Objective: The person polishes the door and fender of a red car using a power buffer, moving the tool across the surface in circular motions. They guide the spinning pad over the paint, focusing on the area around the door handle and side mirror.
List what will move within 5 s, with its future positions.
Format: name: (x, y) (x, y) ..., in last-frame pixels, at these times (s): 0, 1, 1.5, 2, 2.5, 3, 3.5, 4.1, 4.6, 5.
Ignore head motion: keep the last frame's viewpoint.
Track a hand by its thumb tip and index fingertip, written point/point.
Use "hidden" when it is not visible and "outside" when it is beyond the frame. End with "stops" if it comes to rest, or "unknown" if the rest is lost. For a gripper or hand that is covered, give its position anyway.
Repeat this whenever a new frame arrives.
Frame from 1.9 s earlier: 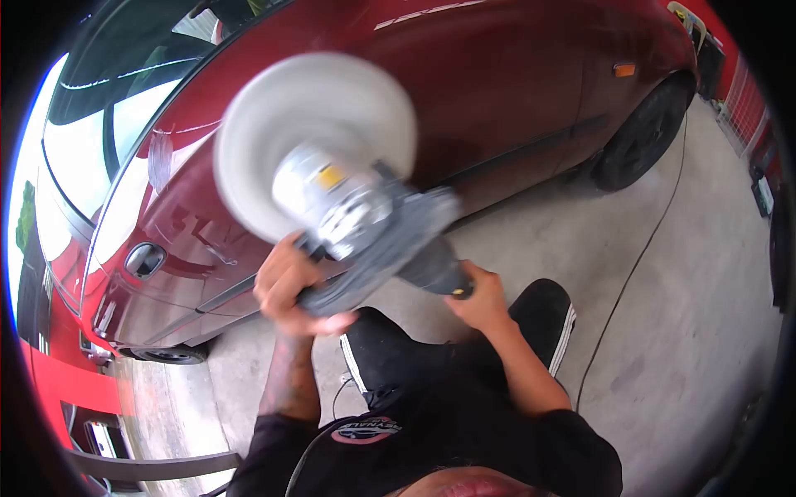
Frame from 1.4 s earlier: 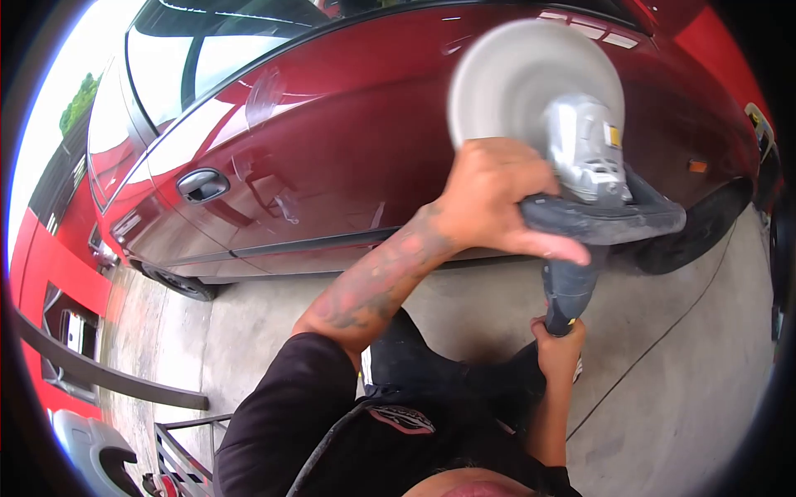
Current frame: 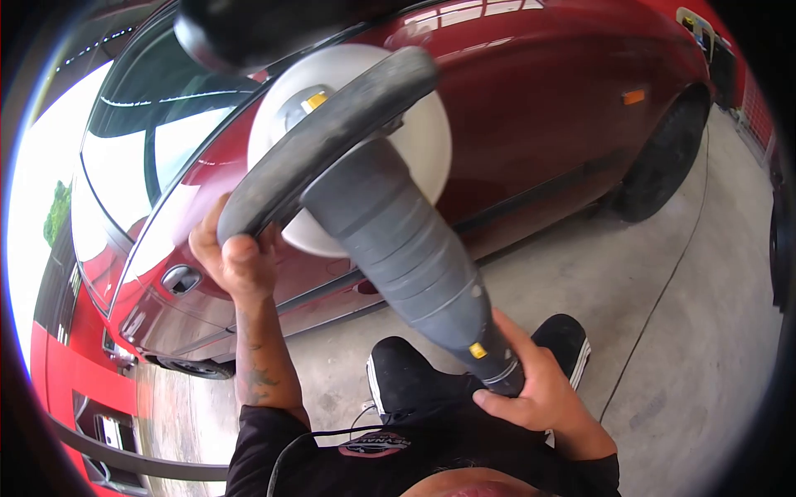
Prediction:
grey power buffer with white pad: (361, 199) (603, 57) (591, 59) (661, 27) (613, 28) (602, 18) (677, 59) (647, 28) (567, 54) (606, 44)
left hand: (227, 252)/(268, 209) outside/(534, 2) outside/(460, 3) unknown
right hand: (483, 396)/(490, 306) (703, 301)/(691, 227) (704, 299)/(679, 203) (773, 216)/(750, 157) (771, 238)/(739, 159) (765, 229)/(731, 154) (762, 235)/(745, 183) unknown

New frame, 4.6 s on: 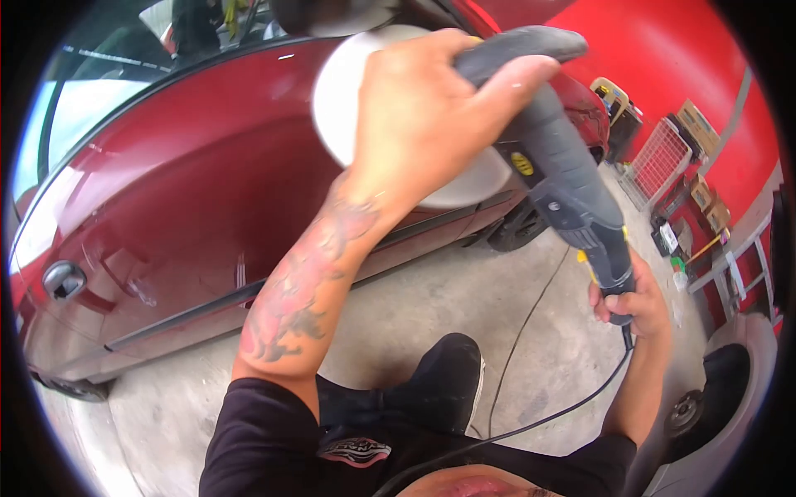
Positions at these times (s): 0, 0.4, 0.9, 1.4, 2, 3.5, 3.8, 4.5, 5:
grey power buffer with white pad: (535, 130) (558, 126) (581, 162) (493, 168) (513, 160) (575, 105) (567, 106) (592, 130) (575, 115)
left hand: (541, 78)/(484, 82) (574, 81)/(533, 76) (601, 138)/(566, 124) (445, 140)/(401, 137) (482, 114)/(436, 120) (588, 7)/(538, 27) (591, 10)/(545, 39) (614, 91)/(569, 86) (598, 62)/(541, 62)
right hand: (613, 308)/(593, 249) (602, 293)/(591, 237) (594, 302)/(587, 265) (528, 338)/(527, 275) (537, 320)/(538, 261) (669, 259)/(645, 213) (661, 262)/(634, 215) (638, 262)/(626, 230) (644, 274)/(627, 226)

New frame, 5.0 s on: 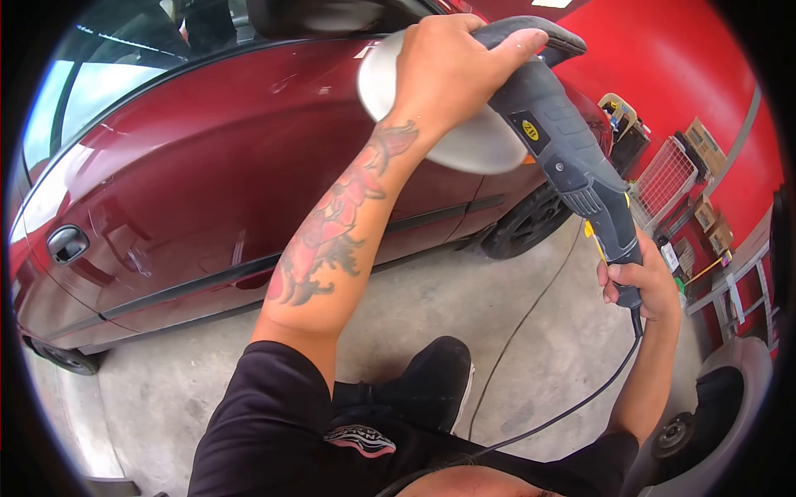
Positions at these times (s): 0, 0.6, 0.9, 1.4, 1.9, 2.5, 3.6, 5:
grey power buffer with white pad: (532, 106) (528, 102) (559, 121) (555, 131) (381, 154) (482, 143) (432, 166) (34, 265)
left hand: (542, 48)/(495, 56) (537, 40)/(498, 59) (572, 78)/(532, 80) (564, 93)/(527, 89) (305, 155)/(274, 139) (452, 105)/(416, 104) (420, 161)/(379, 137) unknown
right hand: (615, 273)/(601, 226) (612, 273)/(601, 223) (609, 265)/(603, 229) (590, 281)/(588, 246) (456, 335)/(460, 272) (502, 306)/(509, 257) (486, 300)/(452, 298) (59, 295)/(84, 278)

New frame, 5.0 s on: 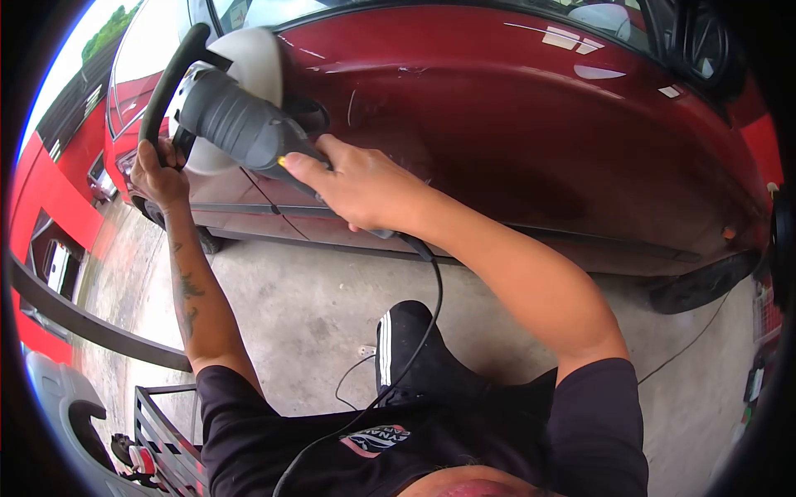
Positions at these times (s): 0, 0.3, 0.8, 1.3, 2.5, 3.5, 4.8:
grey power buffer with white pad: (230, 114) (334, 90) (462, 86) (194, 122) (334, 130) (347, 131) (182, 159)
left hand: (139, 145)/(164, 148) (201, 103)/(235, 106) (350, 49)/(347, 82) (119, 146)/(141, 148) (226, 182)/(256, 151) (225, 190)/(266, 151) (123, 188)/(143, 195)
right hand: (289, 161)/(324, 158) (443, 175)/(447, 186) (515, 328)/(543, 241) (262, 208)/(259, 141) (433, 312)/(450, 231) (442, 320)/(466, 236) (262, 236)/(252, 173)

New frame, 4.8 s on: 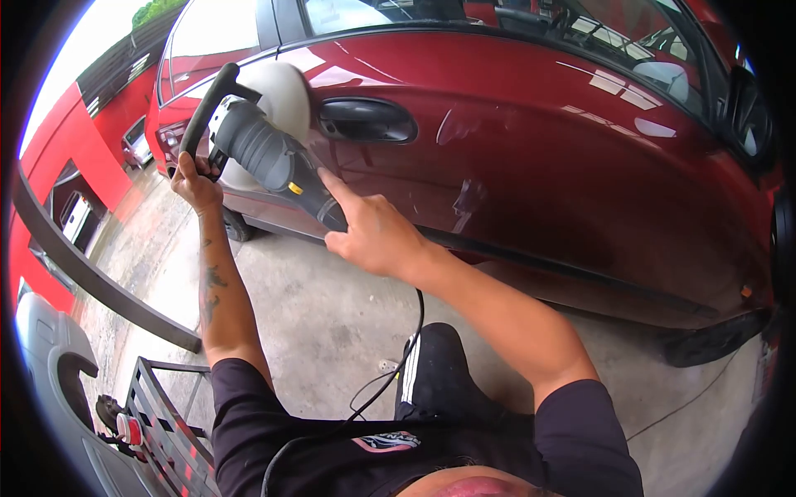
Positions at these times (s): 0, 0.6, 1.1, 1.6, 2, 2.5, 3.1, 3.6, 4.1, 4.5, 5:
grey power buffer with white pad: (255, 139) (483, 190) (295, 128) (274, 143) (366, 138) (263, 129) (404, 157) (575, 249) (425, 212) (582, 279) (487, 305)
left hand: (179, 154)/(197, 167) (404, 208)/(389, 175) (206, 154)/(235, 152) (195, 173)/(223, 174) (263, 158)/(300, 151) (178, 145)/(205, 152) (285, 194)/(315, 174) (543, 326)/(519, 267) (384, 277)/(365, 246) (561, 351)/(544, 306) (465, 327)/(460, 340)
right hand: (338, 237)/(334, 170) (471, 382)/(522, 322) (371, 256)/(381, 175) (358, 260)/(358, 185) (427, 328)/(462, 245) (326, 224)/(335, 153) (467, 333)/(496, 264) (529, 363)/(545, 350) (493, 316)/(504, 273) (547, 365)/(559, 356) (516, 374)/(526, 357)

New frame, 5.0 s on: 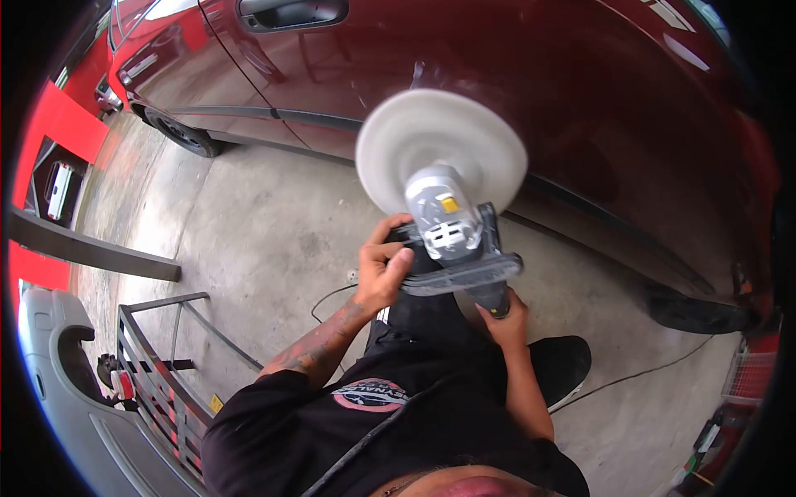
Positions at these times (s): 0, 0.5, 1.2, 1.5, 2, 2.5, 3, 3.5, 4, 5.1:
grey power buffer with white pad: (448, 224) (410, 217) (389, 207) (349, 189) (301, 171) (210, 106) (229, 117) (404, 178) (280, 146) (421, 168)
left hand: (408, 255)/(406, 268) (348, 251)/(369, 249) (340, 243)/(355, 257) (293, 222)/(313, 237) (252, 203)/(269, 215) (175, 136)/(167, 151) (186, 156)/(193, 162) (298, 205)/(311, 207) (200, 174)/(230, 190) (280, 172)/(320, 205)
right hand: (482, 307)/(495, 287) (485, 303)/(501, 275) (457, 296)/(490, 270) (418, 278)/(450, 249) (376, 251)/(385, 217) (273, 185)/(298, 144) (307, 185)/(316, 155) (398, 284)/(427, 268) (350, 247)/(367, 213) (457, 338)/(496, 319)

